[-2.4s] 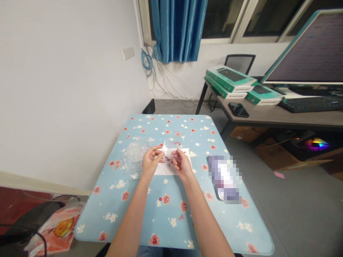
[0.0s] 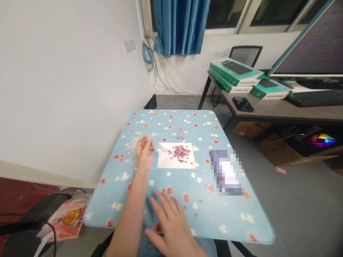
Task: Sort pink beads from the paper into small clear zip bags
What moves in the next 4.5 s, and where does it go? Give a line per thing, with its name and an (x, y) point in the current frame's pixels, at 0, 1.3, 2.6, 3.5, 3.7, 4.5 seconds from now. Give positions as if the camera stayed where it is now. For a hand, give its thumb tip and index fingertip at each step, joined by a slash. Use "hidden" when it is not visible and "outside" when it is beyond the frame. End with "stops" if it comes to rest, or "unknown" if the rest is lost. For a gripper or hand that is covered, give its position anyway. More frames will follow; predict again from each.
small clear zip bag: (157, 148) (140, 141) hidden hidden hidden hidden
small clear zip bag: (179, 137) (179, 137) (179, 133) (176, 143) (177, 143) (177, 146)
left hand: (152, 140)/(148, 137) (134, 139)/(135, 134) (177, 134)/(178, 136) (166, 140)/(166, 142) (168, 142)/(164, 139) (173, 148)/(174, 149)
right hand: (156, 208)/(156, 190) (150, 233)/(148, 206) (202, 136)/(198, 137) (184, 145)/(183, 148) (184, 146)/(184, 149) (176, 150)/(176, 152)

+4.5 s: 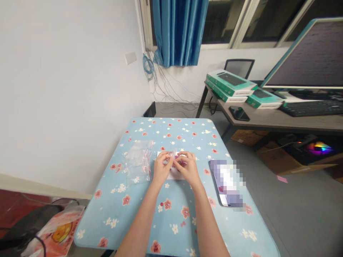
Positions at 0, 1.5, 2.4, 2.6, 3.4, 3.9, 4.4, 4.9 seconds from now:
left hand: (172, 158)/(172, 160) (171, 160)/(173, 161) (168, 154)/(166, 152) (168, 154)/(166, 153) (174, 159)/(173, 161) (175, 159)/(177, 160) (174, 159)/(176, 162) (166, 154)/(168, 159)
right hand: (174, 161)/(174, 163) (180, 161)/(174, 161) (182, 154)/(181, 157) (183, 153)/(182, 157) (183, 153)/(181, 156) (181, 154)/(179, 158) (180, 154)/(180, 160) (183, 153)/(183, 160)

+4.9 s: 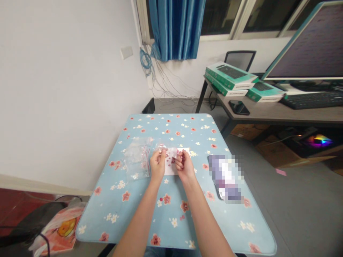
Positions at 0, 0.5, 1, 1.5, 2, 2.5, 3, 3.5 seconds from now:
small clear zip bag: (170, 151) (166, 148) stops
right hand: (182, 149)/(182, 155) (199, 144)/(197, 155) (185, 138)/(184, 148) (181, 139)/(181, 149) (179, 139)/(181, 149) (187, 136)/(183, 143) (193, 168)/(192, 165) (193, 170)/(189, 166)

